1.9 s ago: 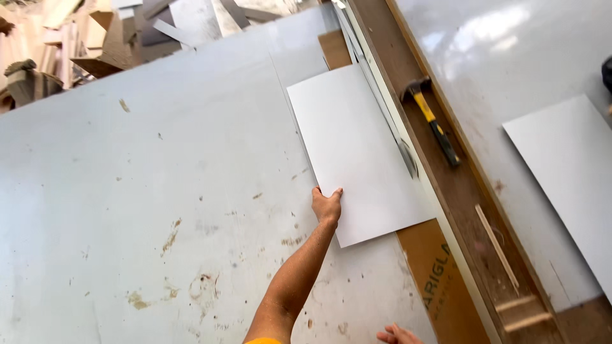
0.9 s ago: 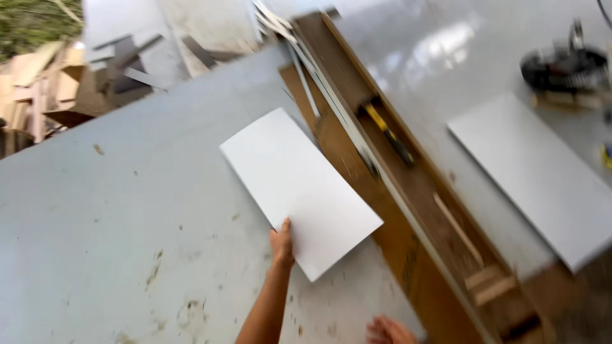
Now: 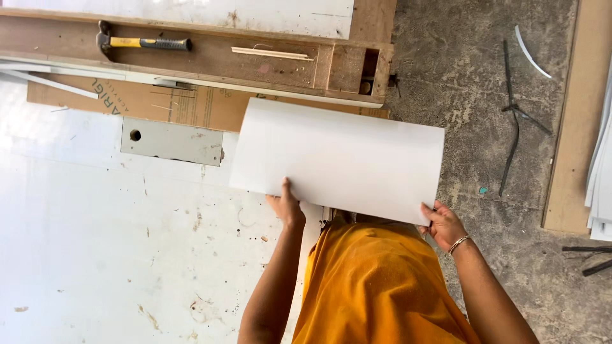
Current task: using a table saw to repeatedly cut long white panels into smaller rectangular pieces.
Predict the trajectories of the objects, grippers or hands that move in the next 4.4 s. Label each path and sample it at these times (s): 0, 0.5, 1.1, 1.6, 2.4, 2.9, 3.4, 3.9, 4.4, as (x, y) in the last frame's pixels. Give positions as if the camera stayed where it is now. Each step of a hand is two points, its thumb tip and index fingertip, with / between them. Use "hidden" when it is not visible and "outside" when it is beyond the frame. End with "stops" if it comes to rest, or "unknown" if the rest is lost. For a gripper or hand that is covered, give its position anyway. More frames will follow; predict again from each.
white rectangular panel: (339, 160) (335, 152) (275, 141) (224, 141) (143, 134) (111, 123) (130, 152) (262, 174) (335, 150)
left hand: (285, 177)/(274, 186) (285, 169)/(276, 184) (225, 160)/(215, 176) (177, 156)/(167, 177) (176, 167)/(170, 178) (145, 156)/(133, 169) (159, 175)/(163, 189) (206, 210)/(222, 202) (287, 173)/(276, 180)
right hand: (424, 205)/(424, 204) (415, 191)/(416, 200) (354, 181)/(358, 189) (294, 177)/(303, 182) (224, 171)/(231, 182) (239, 162)/(247, 172) (262, 168)/(267, 180) (345, 201)/(345, 196) (419, 195)/(421, 198)

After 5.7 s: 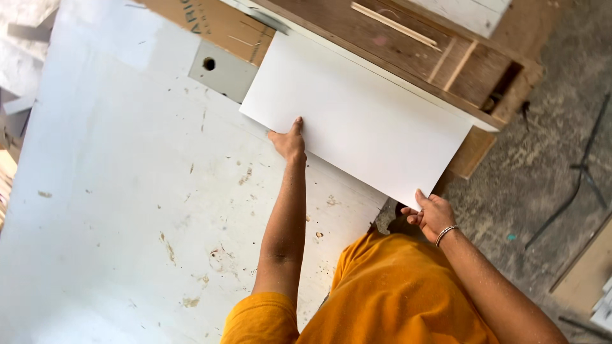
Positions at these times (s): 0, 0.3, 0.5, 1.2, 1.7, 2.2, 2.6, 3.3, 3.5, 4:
white rectangular panel: (354, 119) (323, 105) (295, 93) (217, 53) (190, 36) (193, 58) (284, 132) (438, 164) (449, 166) (406, 142)
left hand: (300, 116)/(277, 127) (269, 103)/(249, 115) (265, 110)/(245, 120) (251, 104)/(249, 109) (220, 84)/(218, 90) (219, 95)/(217, 107) (312, 159)/(313, 165) (378, 165)/(367, 169) (391, 170)/(379, 176) (344, 146)/(335, 155)
right hand: (418, 191)/(418, 198) (387, 173)/(386, 180) (357, 160)/(363, 169) (291, 137)/(287, 149) (321, 157)/(323, 171) unknown

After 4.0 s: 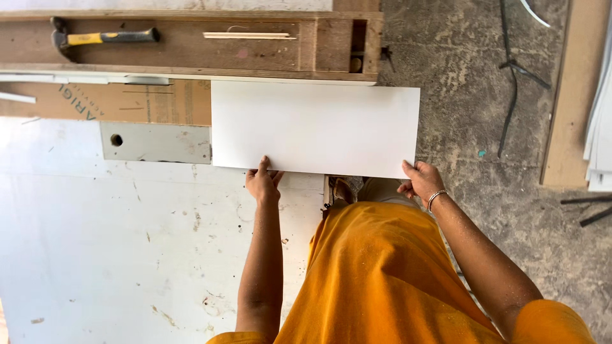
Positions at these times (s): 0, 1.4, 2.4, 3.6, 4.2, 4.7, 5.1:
white rectangular panel: (315, 129) (170, 133) (56, 141) (336, 128) (294, 126) (239, 126) (192, 131)
left hand: (264, 158)/(263, 168) (219, 160)/(218, 171) (107, 160)/(109, 170) (289, 160)/(296, 165) (249, 157)/(257, 164) (195, 156)/(207, 163) (229, 158)/(235, 166)
right hand: (404, 161)/(405, 170) (252, 157)/(264, 166) (273, 170)/(281, 182) (431, 166)/(429, 176) (388, 159)/(389, 176) (328, 155)/(334, 173) (279, 154)/(288, 170)

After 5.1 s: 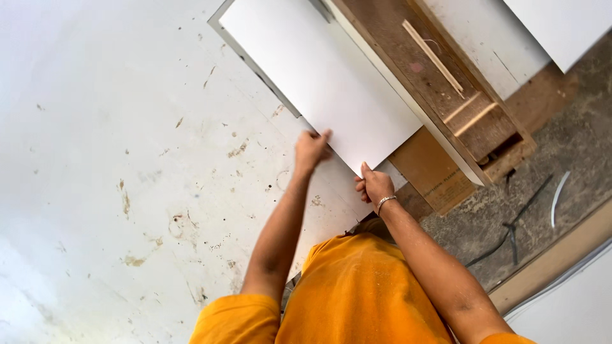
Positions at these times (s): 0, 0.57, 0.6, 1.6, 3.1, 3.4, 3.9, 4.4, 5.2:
white rectangular panel: (318, 78) (266, 13) (263, 7) (243, 28) (412, 166) (387, 137) (344, 90) (298, 44) outside
left hand: (330, 129)/(319, 136) (294, 93)/(288, 99) (291, 89)/(285, 97) (282, 95)/(280, 92) (361, 147)/(352, 155) (334, 119)/(326, 128) (292, 83)/(287, 93) (321, 114)/(317, 123) (243, 23)/(243, 37)
right hand: (365, 162)/(357, 179) (348, 150)/(342, 174) (348, 153)/(343, 176) (358, 156)/(351, 167) (451, 242)/(441, 255) (425, 217)/(417, 226) (388, 172)/(382, 182) (345, 125)/(339, 143) (346, 165)/(340, 187)

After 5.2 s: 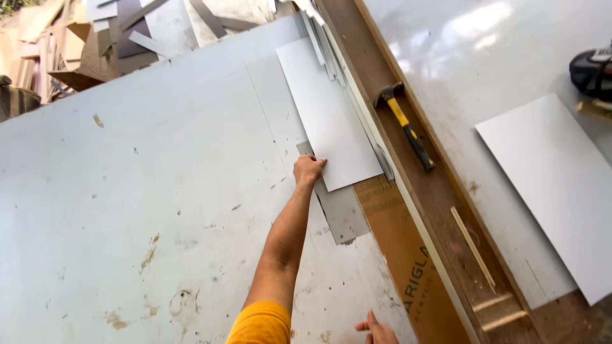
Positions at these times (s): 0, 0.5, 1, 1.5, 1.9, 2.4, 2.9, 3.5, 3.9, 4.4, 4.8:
white rectangular panel: (328, 115) (321, 149) (368, 301) outside (439, 330) (410, 272) (385, 222) (381, 221) (368, 195) (344, 143) (318, 96)
left hand: (325, 157)/(320, 165) (324, 203)/(323, 204) (320, 272)/(323, 272) (398, 308)/(390, 314) (391, 288)/(382, 294) (366, 235)/(356, 241) (373, 267)/(366, 275) (377, 280)/(374, 289) (368, 260)/(361, 265) (351, 208)/(348, 215) (326, 153)/(323, 158)
right hand: (369, 307)/(356, 328) (379, 314)/(369, 323) outside outside outside outside (401, 315)/(395, 323) (398, 310)/(396, 324) (383, 276)/(378, 286) (366, 257)/(353, 270) (369, 304)/(356, 320)

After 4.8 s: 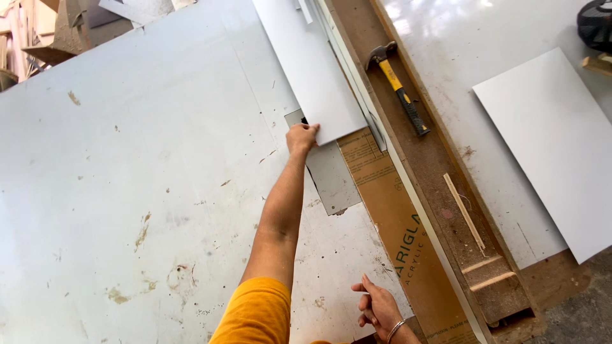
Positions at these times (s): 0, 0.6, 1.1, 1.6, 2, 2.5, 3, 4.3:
white rectangular panel: (308, 62) (346, 218) (458, 299) outside (438, 322) (443, 315) (428, 284) (378, 183)
left hand: (319, 124)/(316, 130) (366, 290)/(361, 290) outside/(419, 317) outside (412, 328)/(391, 306) (404, 290)/(396, 294) (389, 255)/(381, 258) (380, 246)/(371, 248)
right hand: (364, 274)/(351, 289) (384, 305)/(380, 302) outside outside outside outside outside (397, 261)/(390, 269)

